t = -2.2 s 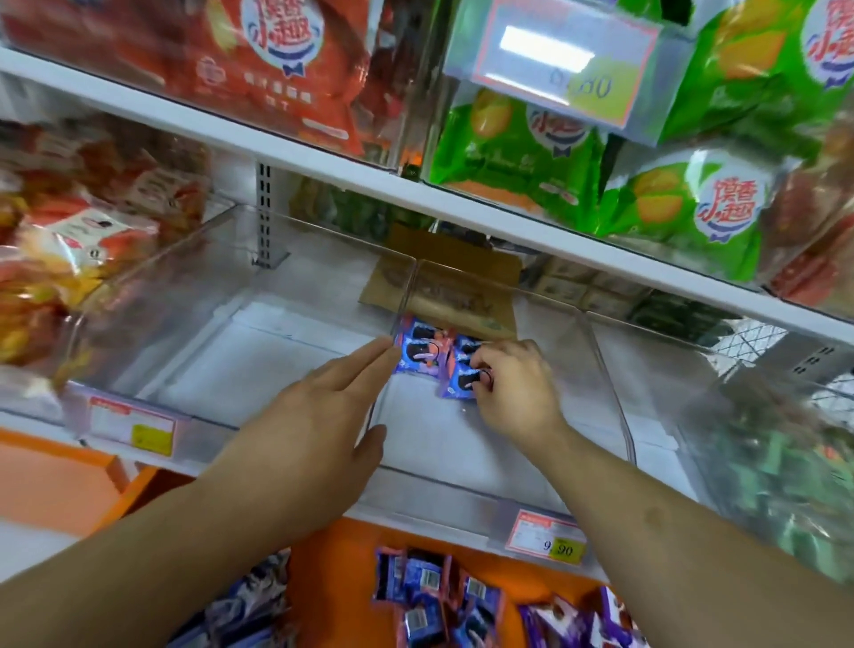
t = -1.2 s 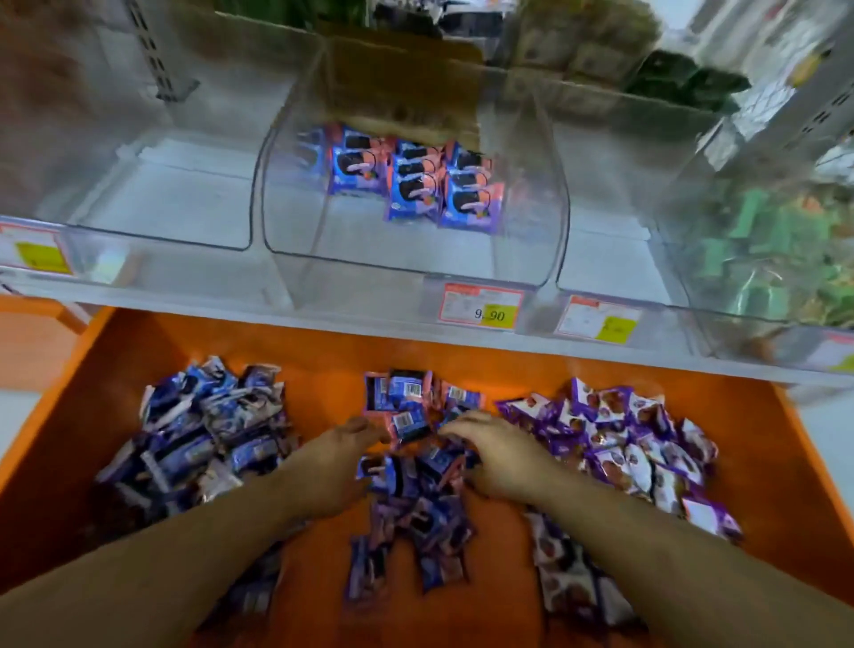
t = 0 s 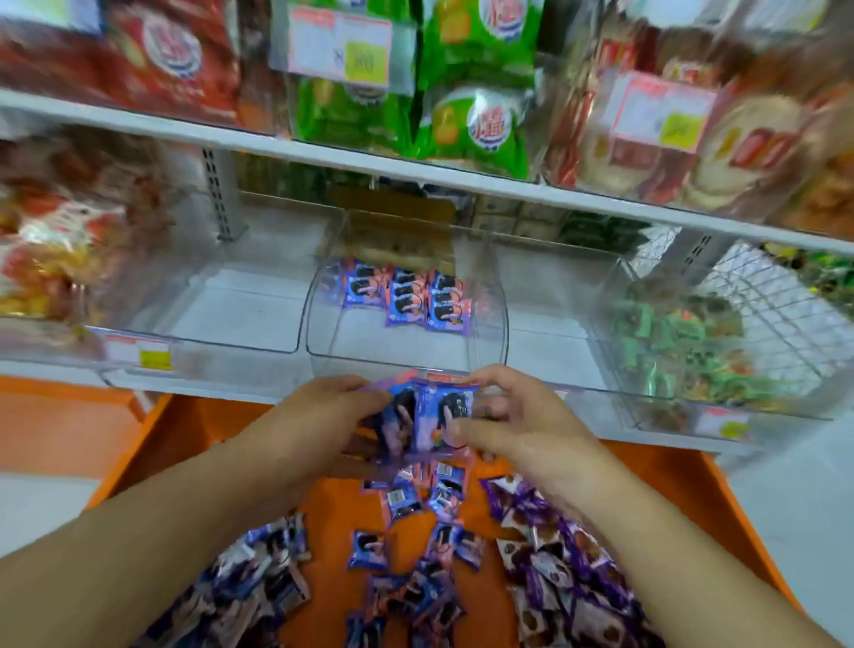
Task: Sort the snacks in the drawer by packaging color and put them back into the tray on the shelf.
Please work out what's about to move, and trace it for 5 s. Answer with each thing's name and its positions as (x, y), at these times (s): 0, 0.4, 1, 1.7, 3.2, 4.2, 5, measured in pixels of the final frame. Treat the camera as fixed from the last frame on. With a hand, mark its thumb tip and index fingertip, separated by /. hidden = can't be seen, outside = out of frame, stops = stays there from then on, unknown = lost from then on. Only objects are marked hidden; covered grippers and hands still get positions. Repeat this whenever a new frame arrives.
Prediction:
blue-pink cookie packet: (446, 417) (421, 373) (354, 298) hidden (366, 294) (366, 294) hidden
blue-pink cookie packet: (394, 420) (360, 354) (305, 314) (330, 307) (364, 308) stops
blue-pink cookie packet: (370, 549) (370, 549) (370, 549) (370, 549) (370, 549) (374, 523) (400, 361)
blue-pink cookie packet: (443, 542) (443, 542) (443, 542) (443, 542) (443, 542) (433, 507) (452, 392)
left hand: (390, 400)/(398, 416) (360, 349)/(351, 345) (285, 301)/(279, 299) (303, 287)/(299, 285) (372, 425)/(388, 379) (382, 553)/(371, 517) (393, 378)/(414, 361)
right hand: (440, 434)/(451, 397) (431, 379)/(433, 347) (365, 304)/(360, 297) (359, 266)/(343, 265) (398, 398)/(396, 379) (435, 524)/(442, 505) (460, 409)/(454, 377)

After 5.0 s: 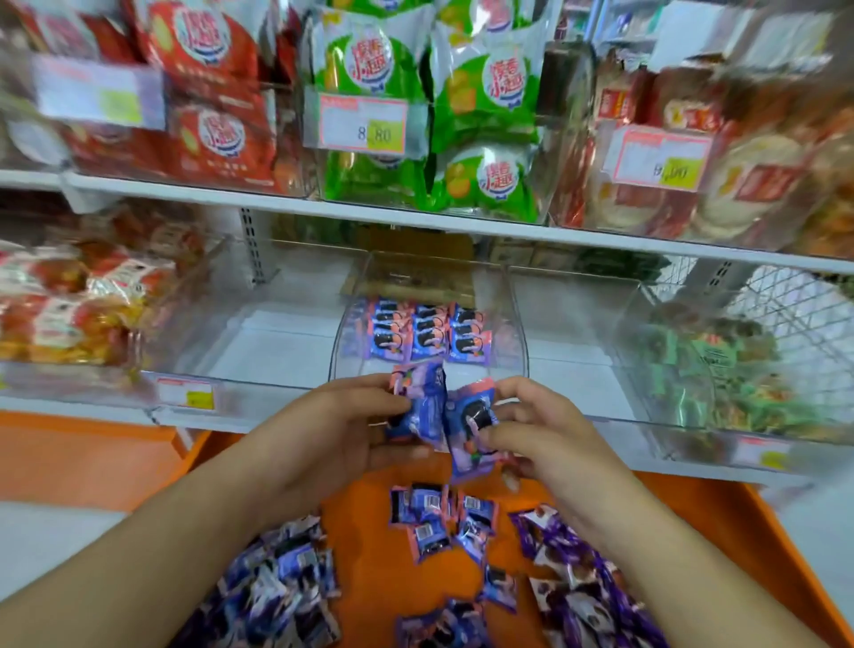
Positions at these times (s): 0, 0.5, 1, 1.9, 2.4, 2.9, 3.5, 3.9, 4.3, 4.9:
blue-pink cookie packet: (420, 401) (419, 373) (427, 371) (469, 354) (472, 354) (469, 361) stops
blue-pink cookie packet: (472, 428) (488, 398) (506, 385) (540, 365) (542, 366) (495, 360) (421, 349) (423, 350) stops
left hand: (415, 415)/(436, 398) (422, 378)/(414, 366) (427, 382)/(425, 367) (479, 366)/(468, 344) (472, 358)/(471, 338) (384, 327)/(390, 308) (354, 335)/(352, 291) (357, 339)/(357, 297) (381, 384)/(388, 356) (433, 569)/(435, 521)
right hand: (481, 444)/(475, 412) (495, 408)/(488, 384) (514, 392)/(509, 369) (548, 375)/(545, 357) (547, 373)/(549, 353) (504, 370)/(511, 347) (437, 354)/(427, 342) (426, 351)/(421, 331) (423, 378)/(413, 357) (464, 543)/(476, 529)

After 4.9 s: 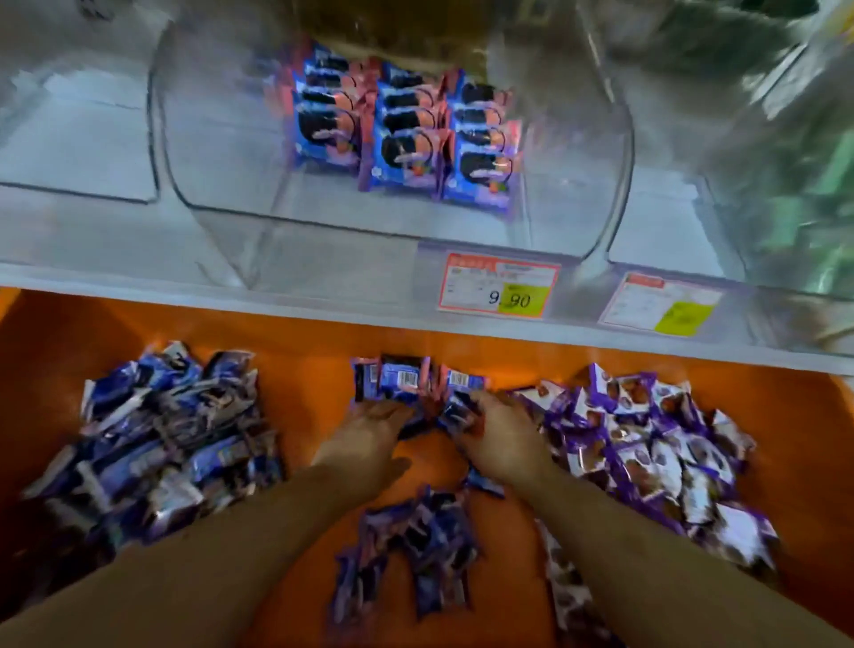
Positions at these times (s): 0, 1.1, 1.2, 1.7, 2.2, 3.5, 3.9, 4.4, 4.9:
blue-pink cookie packet: (415, 421) (375, 394) (356, 368) (408, 135) (496, 182) hidden hidden hidden (486, 190)
blue-pink cookie packet: (458, 413) (521, 343) (556, 316) (686, 165) (718, 141) (467, 159) (311, 143) (321, 149) (325, 152)
left hand: (407, 459)/(411, 402) (358, 456)/(427, 402) (314, 447)/(433, 343) (432, 119)/(435, 55) (484, 192)/(485, 160) (190, 92)/outside (164, 63)/outside (183, 66)/outside (344, 408)/(366, 338)
right hand: (448, 429)/(463, 409) (531, 415)/(559, 356) (575, 385)/(598, 322) (718, 196)/(739, 156) (748, 154)/(780, 128) (462, 163)/(482, 88) (325, 162)/(318, 121) (312, 154)/(321, 109) (426, 458)/(430, 437)

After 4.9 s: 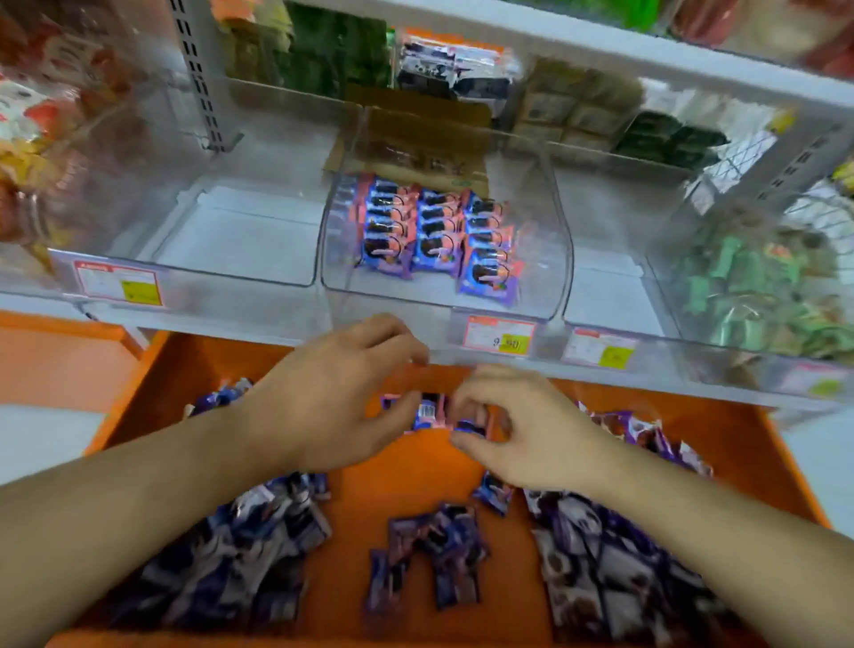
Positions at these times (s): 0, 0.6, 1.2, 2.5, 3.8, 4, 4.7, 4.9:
blue-pink cookie packet: (494, 492) (488, 485) (480, 442) (438, 243) hidden hidden hidden (436, 262)
blue-pink cookie packet: (404, 534) (435, 530) (407, 451) (328, 252) (363, 204) (409, 222) (375, 260) (378, 261)
left hand: (418, 397)/(425, 362) (438, 554)/(453, 508) (415, 471)/(421, 426) (365, 267)/(356, 219) (346, 211)/(333, 191) (318, 231)/(328, 163) (323, 236)/(335, 170) (341, 257)/(361, 196)
right hand: (455, 439)/(458, 424) (484, 496)/(493, 475) (476, 432)/(478, 417) (442, 258)/(443, 223) (378, 237)/(398, 199) (425, 234)/(420, 208) (386, 259)/(379, 233) (406, 262)/(401, 235)

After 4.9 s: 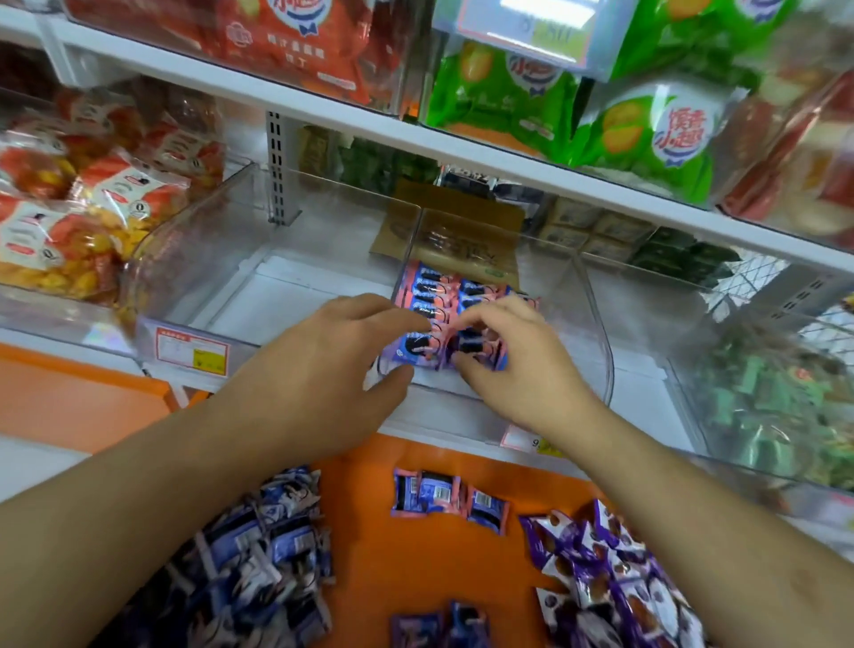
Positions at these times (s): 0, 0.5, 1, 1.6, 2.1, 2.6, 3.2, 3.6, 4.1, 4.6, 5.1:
blue-pink cookie packet: (406, 492) (406, 492) (411, 525) (447, 518) (472, 409) (397, 339) (393, 333) (428, 336) (536, 354) (531, 379) (524, 382)
blue-pink cookie packet: (486, 509) (486, 509) (478, 537) (524, 540) (560, 457) (539, 351) (466, 358) (471, 364) stops
left hand: (414, 360)/(436, 307) (425, 521)/(428, 472) (404, 536)/(422, 496) (450, 524)/(460, 524) (481, 436)/(486, 410) (410, 352)/(410, 338) (410, 337)/(406, 325) (444, 341)/(434, 318) (537, 361)/(533, 337) (530, 387)/(534, 364) (545, 374)/(547, 349)
right hand: (458, 358)/(456, 333) (498, 548)/(492, 513) (492, 557)/(473, 524) (522, 513)/(501, 516) (560, 476)/(564, 424) (538, 368)/(558, 343) (469, 370)/(468, 346) (509, 356)/(507, 332) (619, 399)/(616, 344) (608, 393)/(610, 340) (613, 401)/(614, 345)

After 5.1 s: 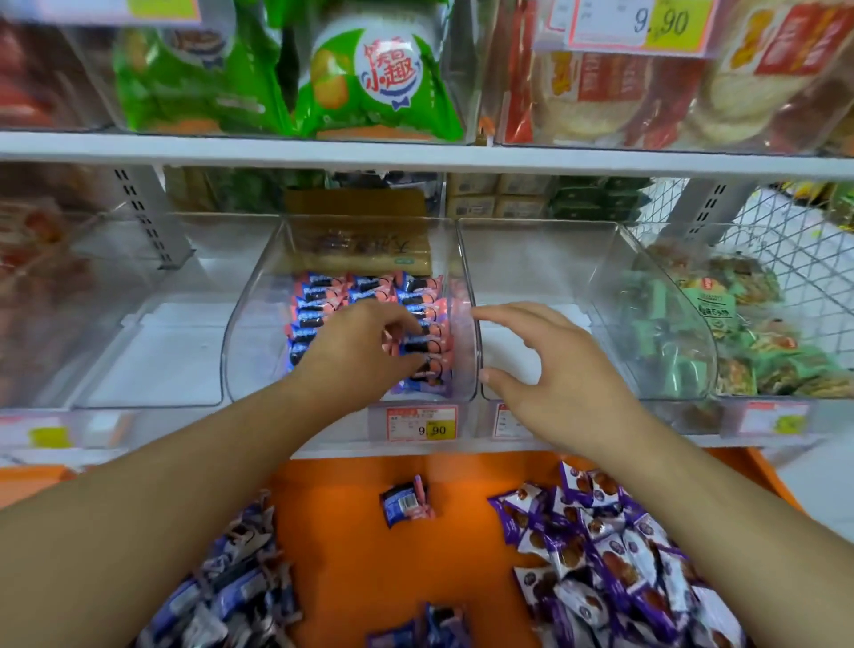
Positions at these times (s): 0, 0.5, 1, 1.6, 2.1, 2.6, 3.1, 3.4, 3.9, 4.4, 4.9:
blue-pink cookie packet: (404, 501) (404, 501) (409, 530) (412, 539) (394, 433) (435, 368) (314, 351) (306, 364) hidden hidden hidden
blue-pink cookie packet: outside outside (391, 642) (353, 572) (308, 508) (281, 412) (162, 354) (142, 356) (191, 348) (307, 330) (298, 350)
blue-pink cookie packet: hidden hidden hidden (337, 599) (290, 488) (242, 408) (138, 351) (126, 350) (168, 342) (238, 346) (236, 344)
left hand: (422, 356)/(421, 330) (381, 604)/(381, 548) outside/(391, 617) (351, 597)/(347, 567) (339, 473)/(348, 444) (280, 399)/(283, 376) (170, 339)/(168, 333) (158, 343)/(159, 328) (205, 332)/(195, 320) (257, 332)/(257, 328) (257, 360)/(242, 332)
right hand: (484, 368)/(471, 309) (432, 558)/(407, 516) (411, 553)/(397, 512) (410, 585)/(411, 552) (337, 511)/(357, 439) (423, 390)/(419, 370) (322, 356)/(308, 339) (307, 379)/(298, 359) (333, 345)/(273, 313) (348, 336)/(332, 297) (327, 353)/(313, 304)

